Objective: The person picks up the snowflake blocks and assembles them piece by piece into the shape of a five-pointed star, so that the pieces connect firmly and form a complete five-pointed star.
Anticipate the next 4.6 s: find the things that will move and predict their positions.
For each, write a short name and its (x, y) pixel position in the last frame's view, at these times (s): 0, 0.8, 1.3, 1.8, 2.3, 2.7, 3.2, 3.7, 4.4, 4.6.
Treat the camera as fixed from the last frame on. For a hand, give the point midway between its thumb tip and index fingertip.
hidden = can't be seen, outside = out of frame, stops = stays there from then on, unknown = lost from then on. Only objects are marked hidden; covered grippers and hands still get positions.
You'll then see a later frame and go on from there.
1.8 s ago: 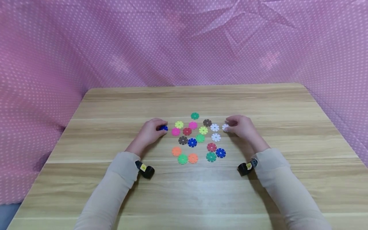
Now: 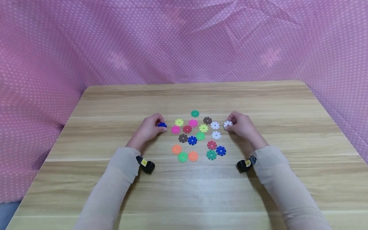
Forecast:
blue snowflake block: (162, 125) (164, 119) (175, 121) (187, 127) (190, 130) (189, 133) (190, 135) (189, 134) (187, 133) (186, 133)
white snowflake block: (228, 125) (223, 121) (207, 121) (199, 124) (198, 127) (196, 130) (196, 132) (195, 130) (193, 128) (193, 128)
left hand: (163, 126) (161, 117) (174, 120) (184, 125) (187, 128) (187, 130) (188, 132) (186, 130) stops
right hand: (224, 125) (218, 121) (203, 122) (194, 125) (193, 128) (192, 131) (193, 133) (191, 131) (207, 124) (209, 128)

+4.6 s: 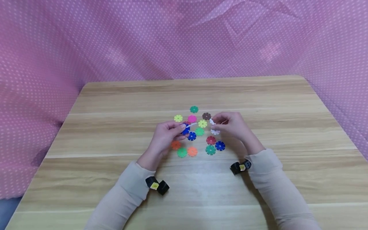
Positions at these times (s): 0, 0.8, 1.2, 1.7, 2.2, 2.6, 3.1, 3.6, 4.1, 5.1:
white snowflake block: (215, 131) (214, 131) (214, 131) (216, 129) (216, 129) (214, 126) (210, 121) (200, 125) stops
right hand: (209, 124) (211, 131) (211, 132) (211, 130) (210, 130) (210, 128) (206, 124) (196, 126) (193, 126) (193, 125)

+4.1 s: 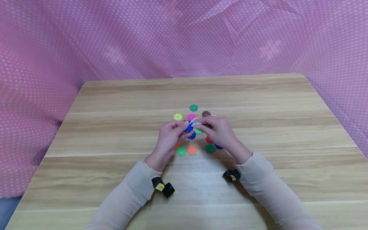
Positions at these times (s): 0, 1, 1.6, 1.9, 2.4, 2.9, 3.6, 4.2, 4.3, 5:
blue snowflake block: (189, 128) (191, 127) (181, 124) (168, 123) (144, 122) (134, 122) stops
white snowflake block: (193, 119) (194, 118) (184, 116) (170, 115) (146, 114) (136, 115) stops
white snowflake block: (197, 125) (197, 124) (187, 121) (173, 119) (149, 117) (139, 119) stops
left hand: (185, 123) (187, 122) (177, 120) (163, 119) (140, 118) (131, 120) (130, 121) (127, 120) (126, 119) (154, 116)
right hand: (193, 126) (193, 125) (191, 124) (195, 123) (204, 122) (210, 122) (211, 123) (211, 126) (210, 126) (214, 138)

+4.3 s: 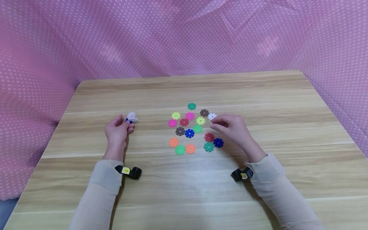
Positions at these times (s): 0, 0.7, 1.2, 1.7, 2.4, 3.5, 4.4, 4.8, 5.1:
pink snowflake block: (173, 123) (173, 123) (173, 123) (173, 122) (173, 122) (175, 124) (188, 126) (189, 127) (189, 129)
blue snowflake block: (219, 142) (219, 142) (218, 143) (218, 142) (217, 142) (214, 130) (198, 123) (196, 123) (195, 125)
left hand: (123, 118) (151, 115) (168, 120) (172, 120) (173, 123) (173, 121) (185, 123) (186, 124) (186, 127)
right hand: (208, 124) (212, 136) (213, 143) (213, 143) (213, 143) (209, 133) (196, 124) (194, 124) (192, 126)

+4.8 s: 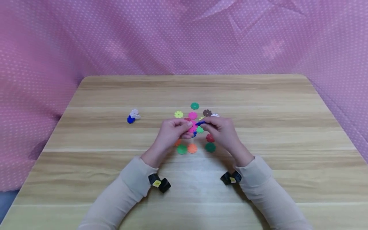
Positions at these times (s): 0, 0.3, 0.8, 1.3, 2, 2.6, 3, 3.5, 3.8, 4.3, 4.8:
pink snowflake block: (193, 127) (193, 129) (192, 128) (186, 125) (184, 125) (184, 127) (185, 127) stops
blue snowflake block: (201, 123) (199, 125) (198, 124) (192, 121) stops
left hand: (189, 124) (189, 126) (189, 125) (182, 122) stops
right hand: (198, 124) (195, 126) (195, 126) (199, 121) (205, 130) (206, 139) (205, 140) (205, 140) (205, 140) (207, 140) (207, 137)

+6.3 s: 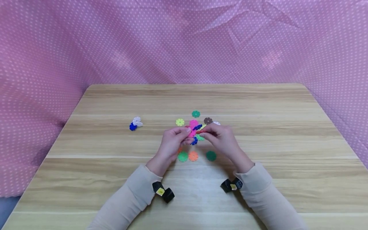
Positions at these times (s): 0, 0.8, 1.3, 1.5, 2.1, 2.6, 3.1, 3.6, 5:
pink snowflake block: (192, 132) (193, 132) (193, 133) (194, 133) (194, 132) (191, 133) (174, 131) (148, 133) (133, 136)
blue snowflake block: (197, 127) (198, 126) (197, 126) (198, 126) (198, 125) (195, 125) (177, 123) (151, 126) (138, 130)
red snowflake block: (199, 132) (199, 131) (199, 132) (199, 132) (199, 131) (197, 131) (180, 128) (153, 131) (138, 136)
left hand: (188, 129) (189, 129) (189, 130) (190, 130) (191, 129) (188, 130) (170, 128) (145, 129) (127, 131)
right hand: (197, 134) (196, 132) (195, 133) (195, 133) (195, 133) (193, 132) (196, 132) (202, 129) (204, 129)

